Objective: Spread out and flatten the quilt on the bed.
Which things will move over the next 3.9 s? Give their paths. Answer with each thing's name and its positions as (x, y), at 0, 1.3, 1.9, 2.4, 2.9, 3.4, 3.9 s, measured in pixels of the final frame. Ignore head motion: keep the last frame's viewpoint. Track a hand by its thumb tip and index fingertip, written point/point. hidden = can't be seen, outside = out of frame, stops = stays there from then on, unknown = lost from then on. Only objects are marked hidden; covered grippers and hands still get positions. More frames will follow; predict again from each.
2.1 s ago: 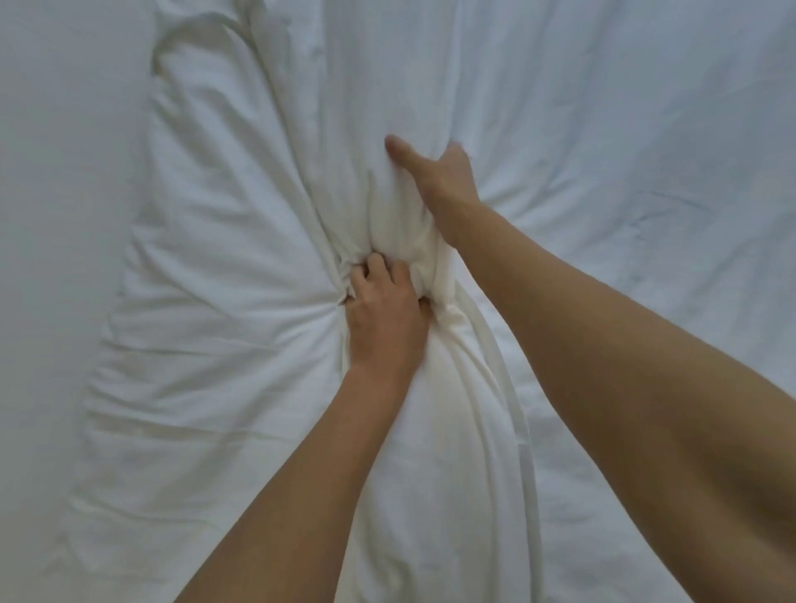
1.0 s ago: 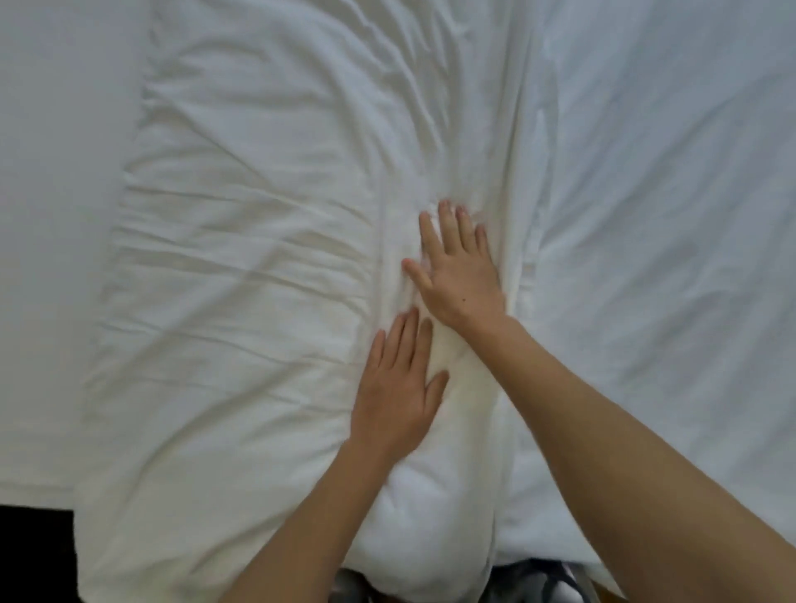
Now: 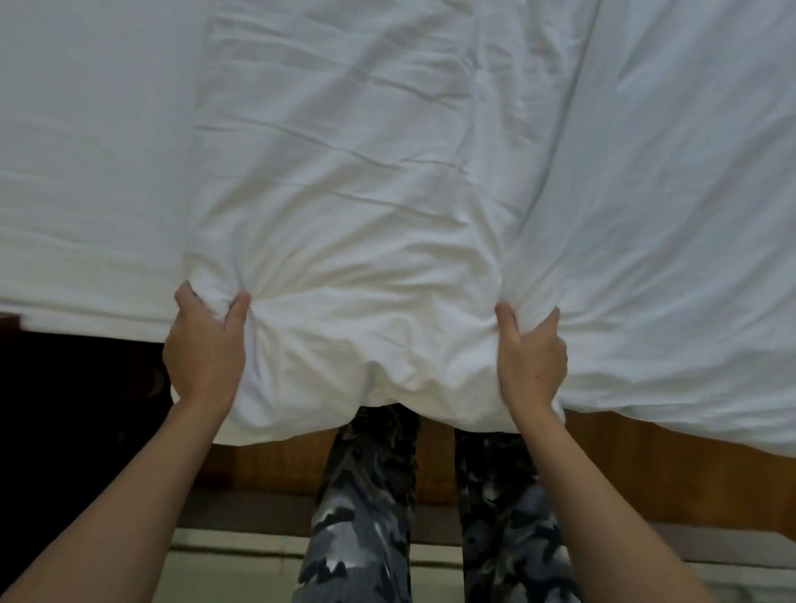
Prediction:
white quilt: (485, 211) (567, 141) outside outside outside (548, 153) (521, 179)
left hand: (242, 291)/(191, 287) (500, 353)/(512, 324) (325, 484)/(319, 371) (375, 408)/(346, 309) (384, 18)/outside (229, 213)/(185, 187) (202, 272)/(211, 293)
right hand: (505, 302)/(546, 305) (549, 237)/(582, 203) (786, 498)/(769, 417) outside (779, 35)/(784, 8) (400, 280)/(458, 225) (362, 299)/(419, 260)

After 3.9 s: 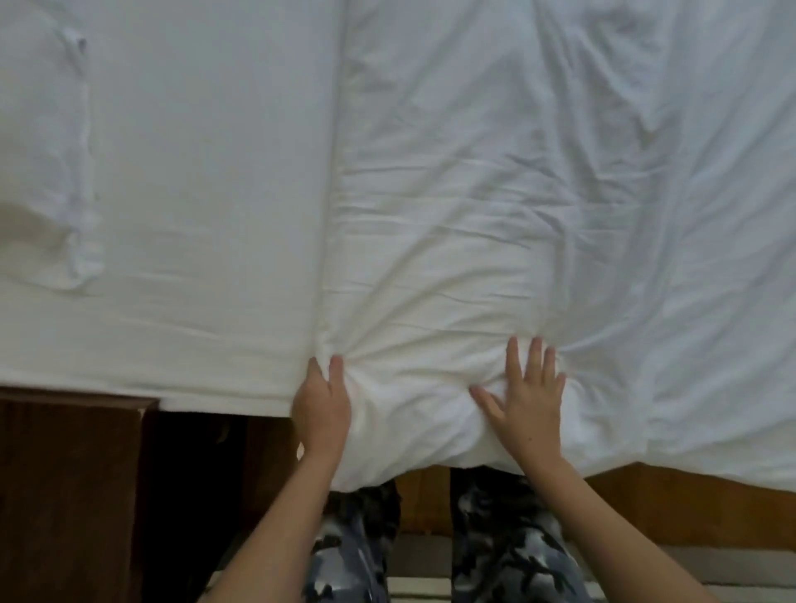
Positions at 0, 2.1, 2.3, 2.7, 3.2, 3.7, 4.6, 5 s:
white quilt: (560, 236) (558, 159) (563, 105) (551, 14) (531, 123) (521, 185) (525, 245) (522, 266)
right hand: (472, 383)/(511, 342) (546, 48)/outside outside outside outside (554, 76)/(598, 20) (511, 187)/(539, 113) (462, 494)/(449, 447)

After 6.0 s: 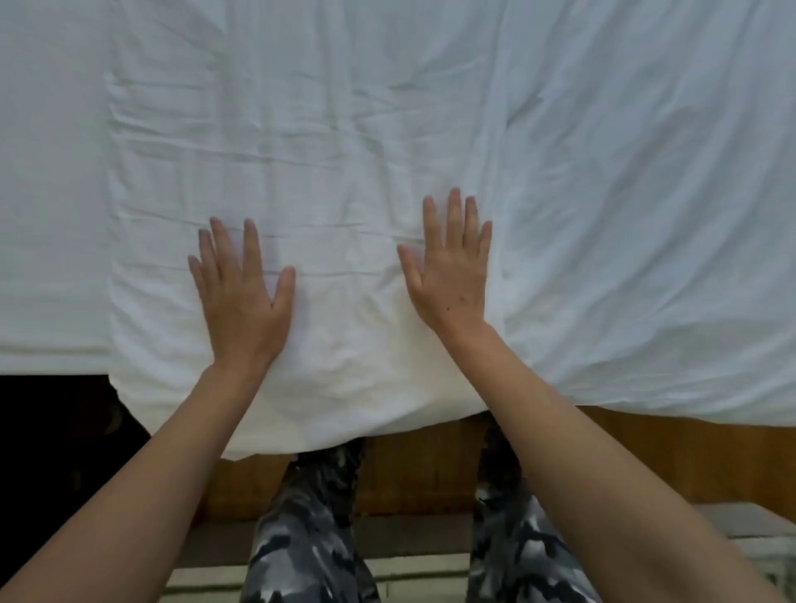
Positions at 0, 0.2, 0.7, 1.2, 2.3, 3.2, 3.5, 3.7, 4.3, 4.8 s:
white quilt: (460, 199) (479, 198) (683, 201) (725, 184) outside outside stops
left hand: (287, 266)/(243, 221) (454, 183)/(435, 127) (751, 327)/(746, 282) (658, 184)/(647, 140) outside outside outside outside outside outside
right hand: (405, 246)/(431, 204) (508, 142)/(534, 100) (783, 288)/outside (742, 196)/(753, 159) outside outside outside outside outside outside

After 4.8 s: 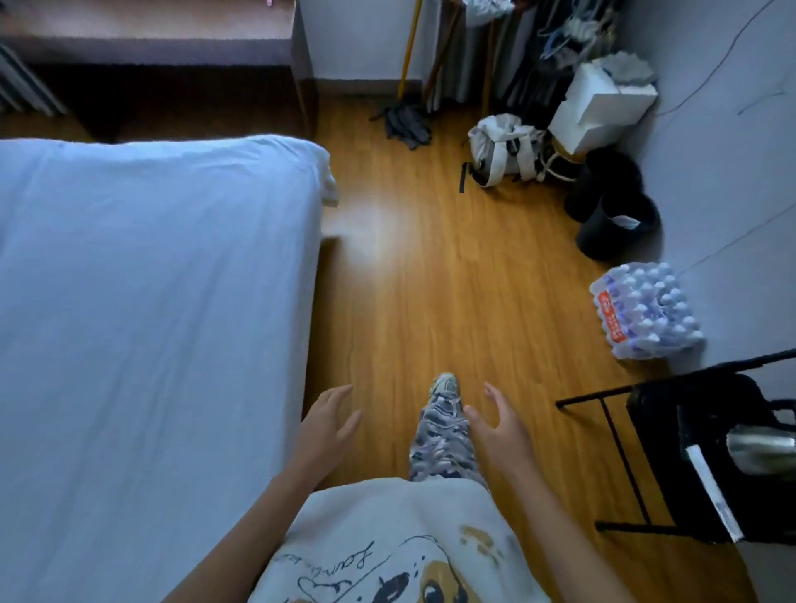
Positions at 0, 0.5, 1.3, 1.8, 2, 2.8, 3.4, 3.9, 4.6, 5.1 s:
white quilt: (143, 342) (143, 342) (143, 342) (143, 342) (143, 342) (226, 192) (251, 194) (263, 187) (253, 181) (234, 199)
left hand: (361, 408)/(352, 383) (360, 231)/(343, 227) (296, 55)/(285, 59) (298, 83)/(289, 95) (286, 116)/(278, 127) (317, 146)/(296, 143) (315, 159)/(313, 170) (316, 174)/(316, 178) (347, 176)/(353, 186) (243, 196)/(234, 207)
right hand: (466, 406)/(483, 382) (430, 190)/(432, 183) (342, 42)/(343, 45) (295, 54)/(289, 60) (279, 93)/(269, 98) (295, 141)/(296, 146) (315, 146)/(317, 137) (319, 139)/(318, 123) (304, 141)/(309, 140) (218, 190)/(199, 195)

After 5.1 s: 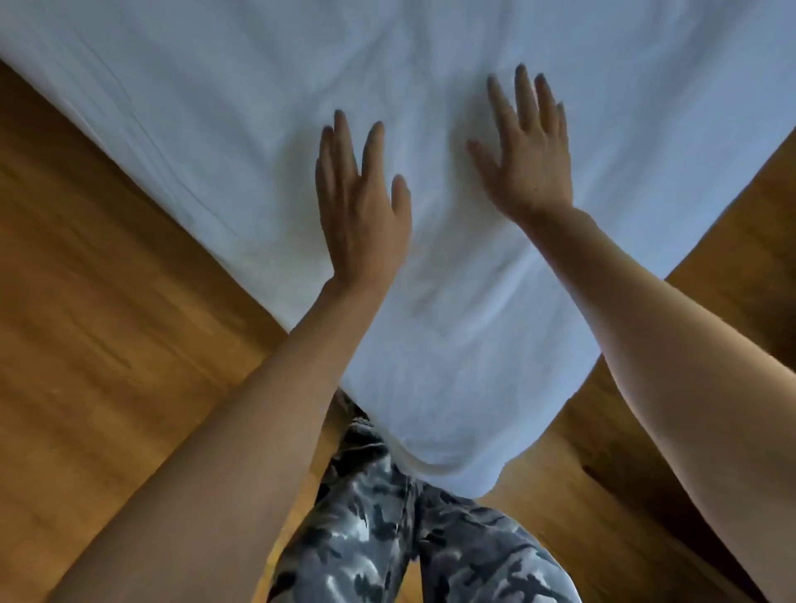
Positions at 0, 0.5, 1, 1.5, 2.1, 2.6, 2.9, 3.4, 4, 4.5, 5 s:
white quilt: (417, 162) (394, 54) (449, 112) (523, 32) (493, 101) (530, 83) outside outside outside outside outside
left hand: (393, 181)/(374, 135) (303, 244)/(261, 232) (387, 159)/(343, 145) (428, 400)/(396, 411) (603, 230)/(563, 190) outside outside outside outside outside outside
right hand: (473, 143)/(494, 90) (374, 305)/(362, 281) outside (516, 391)/(475, 383) (584, 211)/(547, 175) outside outside outside outside outside outside

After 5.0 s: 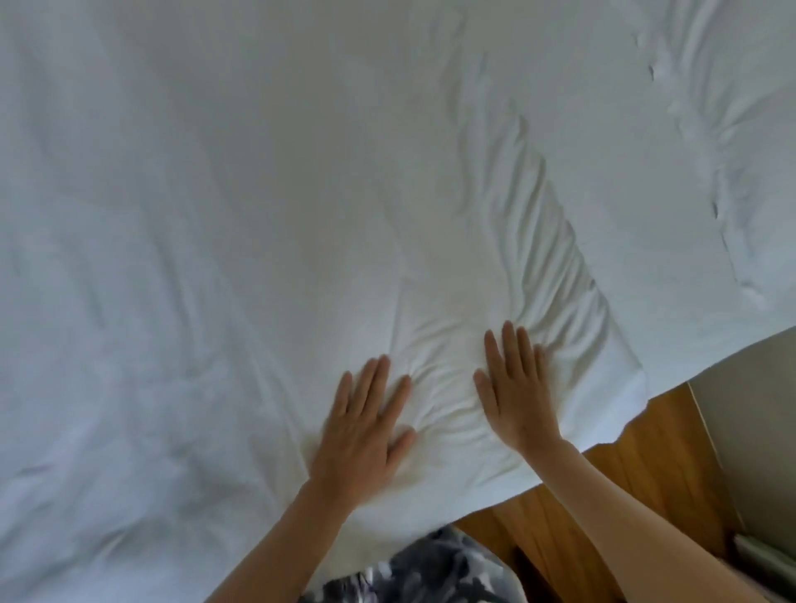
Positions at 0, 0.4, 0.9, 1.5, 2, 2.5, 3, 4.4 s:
white quilt: (286, 286) (350, 269) (398, 267) (396, 343) (435, 375) (404, 377) (345, 382) (131, 488)
left hand: (408, 428)/(400, 377) (382, 223)/(360, 192) (397, 327)/(373, 296) (365, 450)/(284, 462) (352, 513)/(349, 550) (325, 557)/(331, 592) (334, 548)/(284, 524) outside
right hand: (481, 369)/(494, 333) (486, 162)/(521, 121) (539, 274)/(560, 278) (565, 383)/(583, 355) (638, 435)/(638, 480) (623, 411)/(642, 382) (496, 417)/(482, 382) (655, 534)/(629, 447)

